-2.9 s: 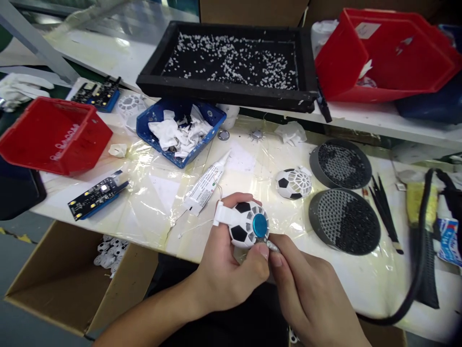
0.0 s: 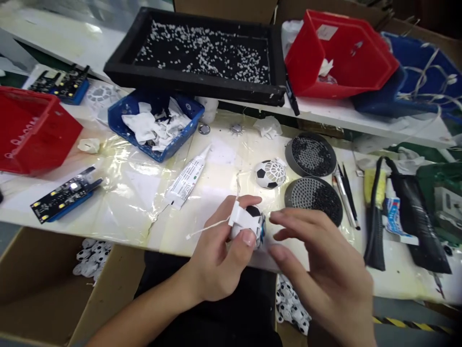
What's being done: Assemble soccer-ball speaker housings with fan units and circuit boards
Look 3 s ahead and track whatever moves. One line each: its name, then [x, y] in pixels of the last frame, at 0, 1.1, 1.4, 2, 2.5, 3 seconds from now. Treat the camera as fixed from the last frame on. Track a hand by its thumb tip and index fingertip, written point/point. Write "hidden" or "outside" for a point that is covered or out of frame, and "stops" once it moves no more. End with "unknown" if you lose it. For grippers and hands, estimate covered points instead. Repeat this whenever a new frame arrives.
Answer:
soccer-ball housing shell with white tab: [247, 224] [250, 227] [250, 227] [243, 226] [235, 227] [186, 226]
round blue and silver cap: [262, 231] [263, 236] [263, 237] [261, 234] [265, 235] [242, 205]
round white fan unit: hidden hidden hidden hidden [245, 231] [192, 233]
left hand: [254, 232]/[259, 203] [261, 231]/[266, 204] [260, 229]/[268, 208] [248, 223]/[262, 203] [226, 210]/[250, 194] [169, 206]/[200, 206]
right hand: [272, 246]/[275, 222] [264, 243]/[264, 237] [263, 241]/[264, 238] [265, 247]/[258, 229] [266, 246]/[270, 222] [245, 214]/[244, 201]

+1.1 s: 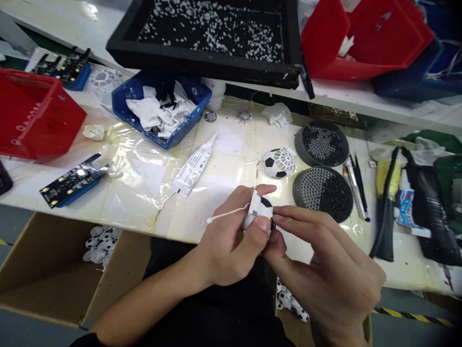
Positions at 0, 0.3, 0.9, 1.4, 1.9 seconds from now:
soccer-ball housing shell with white tab: [260, 214] [260, 215] [253, 213] [245, 213] [196, 210]
round blue and silver cap: [274, 223] [273, 224] [271, 221] [277, 222] [250, 194]
round white fan unit: hidden hidden hidden [256, 217] [203, 217]
left hand: [272, 218]/[277, 191] [271, 216]/[278, 196] [259, 209]/[273, 190] [236, 196]/[260, 181] [179, 190]/[209, 191]
right hand: [273, 230]/[275, 224] [273, 229]/[275, 224] [275, 234]/[269, 216] [276, 233]/[284, 207] [252, 203]/[252, 189]

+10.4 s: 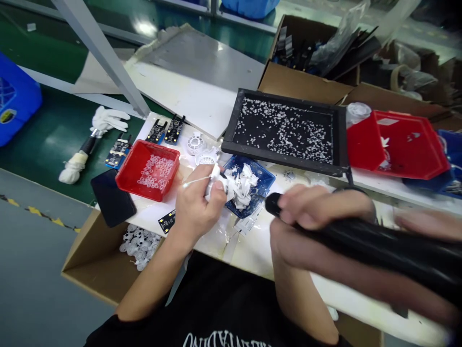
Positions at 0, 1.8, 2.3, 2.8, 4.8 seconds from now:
soccer-ball housing shell with white tab: [218, 185] [236, 210] [237, 207] [226, 201] [334, 262]
black electric screwdriver: [375, 246] [314, 250] [315, 249] [363, 216] outside
round white fan unit: hidden [244, 219] [245, 216] [233, 206] [338, 270]
left hand: [223, 182]/[228, 177] [231, 192]/[251, 202] [231, 189]/[251, 197] [222, 184]/[238, 192] [340, 234]/[339, 248]
right hand: [360, 271]/[331, 223] [375, 289]/[352, 316] [388, 315]/[352, 311] outside/[409, 189] outside

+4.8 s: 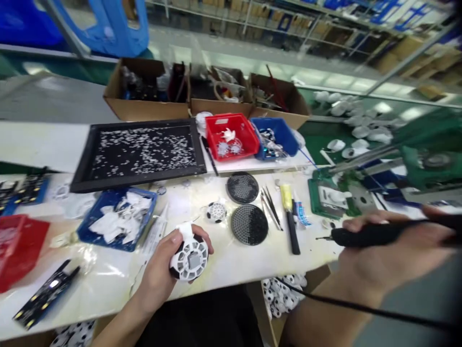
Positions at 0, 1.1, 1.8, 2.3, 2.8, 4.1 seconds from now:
soccer-ball housing shell with white tab: [190, 255] [198, 267] [223, 275] [227, 266] hidden [156, 261]
black electric screwdriver: [393, 234] [309, 220] stops
round white fan unit: [193, 260] [195, 272] [219, 279] [225, 268] [217, 267] [181, 285]
left hand: [185, 228]/[205, 236] [186, 240]/[194, 254] [225, 289]/[213, 259] [222, 277]/[219, 248] [218, 278]/[218, 250] [144, 279]/[150, 280]
right hand: [407, 217]/[422, 213] [192, 295]/[204, 241] [217, 285]/[224, 259] [222, 279]/[228, 252] unknown

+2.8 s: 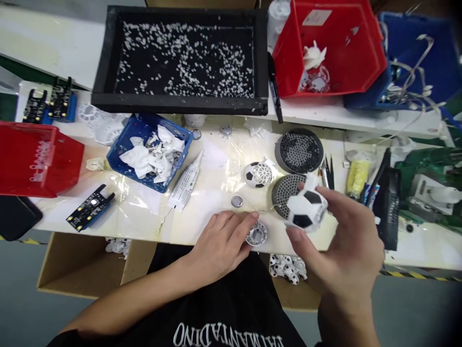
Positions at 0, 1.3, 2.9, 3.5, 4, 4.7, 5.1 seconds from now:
soccer-ball housing shell with white tab: hidden [191, 211] [160, 198] [177, 196] [184, 194] [176, 210] [175, 204]
round white fan unit: [256, 234] [224, 249] [224, 249] [224, 249] hidden hidden hidden
white wiping cloth: [258, 128] [254, 129] hidden [191, 238] [192, 230] [168, 261] [169, 253]
left hand: [248, 242]/[257, 216] [176, 227]/[182, 229] [143, 228]/[153, 218] [152, 225]/[164, 202] [167, 224]/[176, 213] [174, 247]/[165, 246] [174, 241]/[165, 241]

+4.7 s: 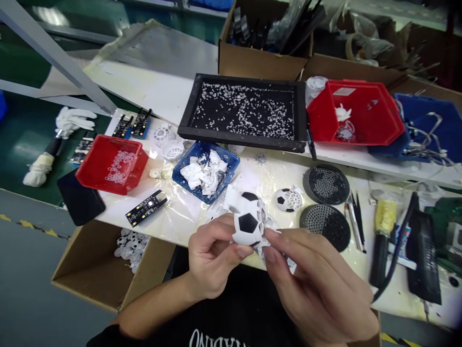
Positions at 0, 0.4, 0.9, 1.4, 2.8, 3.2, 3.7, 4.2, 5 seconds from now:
soccer-ball housing shell with white tab: [248, 218] [247, 214] [248, 215] [243, 208] [247, 211] [247, 210] [250, 209] [254, 210] [241, 205]
white wiping cloth: [273, 248] [270, 243] [267, 244] [271, 246] [264, 232] [261, 236] [269, 231] [268, 239] [256, 234]
left hand: [246, 247]/[243, 244] [245, 242]/[243, 240] [244, 244]/[243, 240] [240, 230]/[233, 232] [246, 228]/[241, 231] [244, 224]/[243, 221] [251, 221]/[243, 234] [254, 227]/[249, 237] [242, 228]/[245, 234]
right hand: [265, 242]/[266, 235] [271, 249]/[274, 241] [276, 247]/[280, 236] [285, 244]/[285, 238] [255, 232]/[264, 228] [268, 224]/[270, 221] [259, 227]/[270, 221] [261, 225]/[276, 229] [260, 242]/[261, 231]

